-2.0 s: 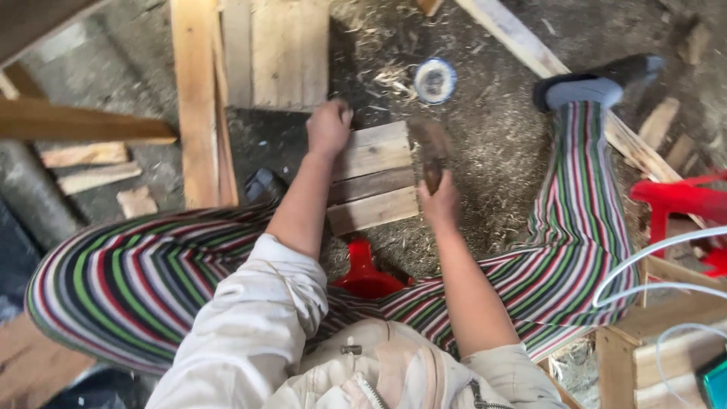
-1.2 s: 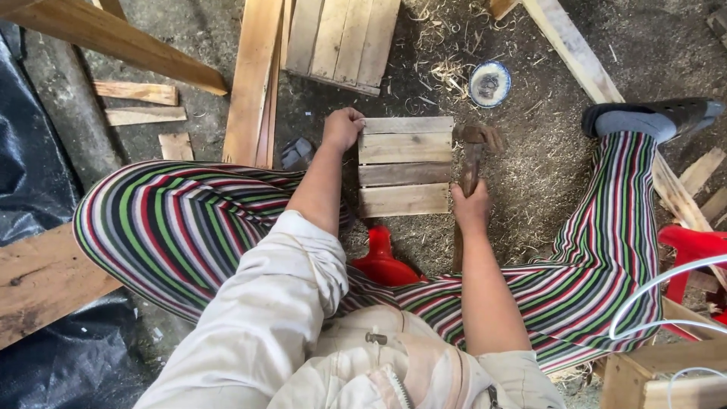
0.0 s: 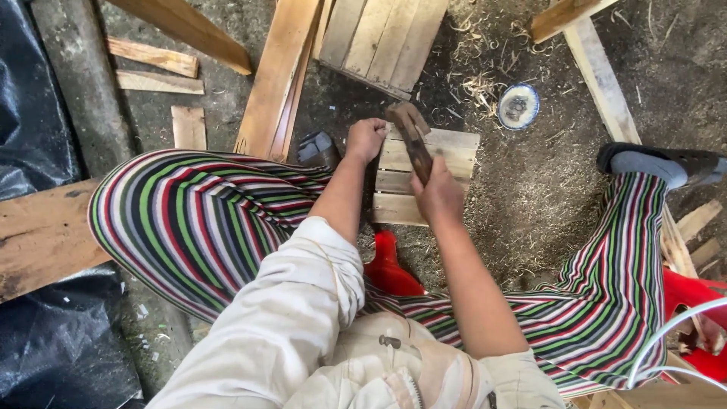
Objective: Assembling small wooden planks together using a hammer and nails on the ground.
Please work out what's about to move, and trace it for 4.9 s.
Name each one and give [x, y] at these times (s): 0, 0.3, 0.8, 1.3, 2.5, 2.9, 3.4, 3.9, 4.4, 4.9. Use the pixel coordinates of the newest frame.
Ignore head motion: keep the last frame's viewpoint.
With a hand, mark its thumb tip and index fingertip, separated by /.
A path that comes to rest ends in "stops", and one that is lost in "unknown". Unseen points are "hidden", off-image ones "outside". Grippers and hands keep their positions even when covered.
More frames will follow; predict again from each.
claw hammer with wooden handle: [420, 159] [421, 154] [422, 158] [424, 166] [519, 200] [524, 198] [518, 159] [502, 149] [474, 169] [494, 174]
small four-slat wooden panel: [424, 176] [424, 176] [424, 176] [424, 176] [434, 146] [443, 146] [440, 153] [440, 153] [415, 161] [419, 162]
left hand: [385, 130]/[387, 125] [384, 130]/[386, 125] [385, 130]/[387, 126] [383, 130]/[387, 127] [458, 81]/[460, 80] [476, 95]/[478, 100] [479, 111]/[479, 113] [475, 132]/[467, 113] [460, 152]/[452, 127] [467, 161]/[458, 122]
right hand: [407, 175]/[426, 171] [415, 172]/[431, 169] [418, 178]/[435, 168] [418, 187]/[432, 179] [497, 185]/[513, 184] [493, 198]/[504, 199] [486, 167]/[500, 161] [472, 160]/[482, 158] [447, 176]/[456, 179] [466, 176]/[475, 179]

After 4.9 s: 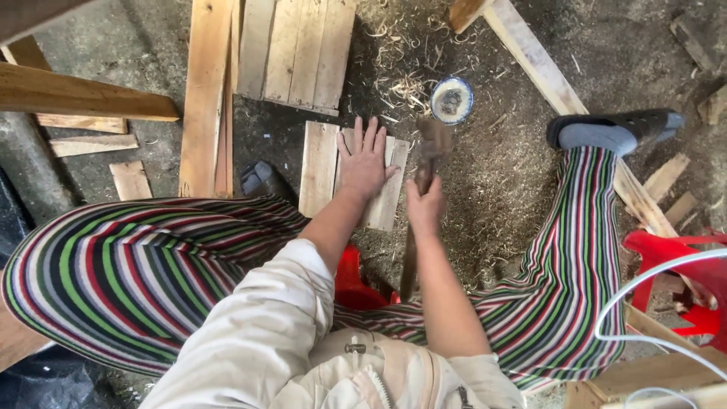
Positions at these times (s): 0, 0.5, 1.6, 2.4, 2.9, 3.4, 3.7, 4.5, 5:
claw hammer with wooden handle: [424, 177] [428, 200] [433, 196] [422, 189] [456, 189] [444, 195] [450, 187] stops
left hand: [399, 168]/[383, 131] [397, 171]/[383, 131] [406, 190]/[388, 133] [408, 188]/[387, 131] [405, 189]/[387, 131] [408, 186]/[388, 131] [412, 181]/[388, 131] [413, 182]/[390, 128] [407, 186]/[387, 130]
right hand: [404, 182]/[415, 182] [409, 203]/[419, 202] [409, 202]/[422, 200] [409, 199]/[422, 195] [436, 196]/[452, 192] [435, 165]/[441, 160] [407, 145]/[411, 143] [417, 132]/[419, 133] [407, 146]/[409, 141]

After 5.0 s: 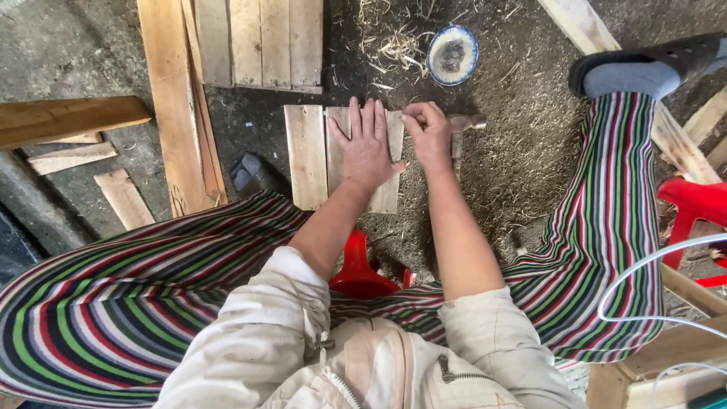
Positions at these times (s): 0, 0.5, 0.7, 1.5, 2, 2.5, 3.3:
left hand: [407, 165]/[378, 104] [408, 165]/[378, 104] [406, 166]/[378, 104] [401, 168]/[379, 106] [389, 157]/[377, 105] [393, 125]/[396, 114] [395, 120]/[393, 120]

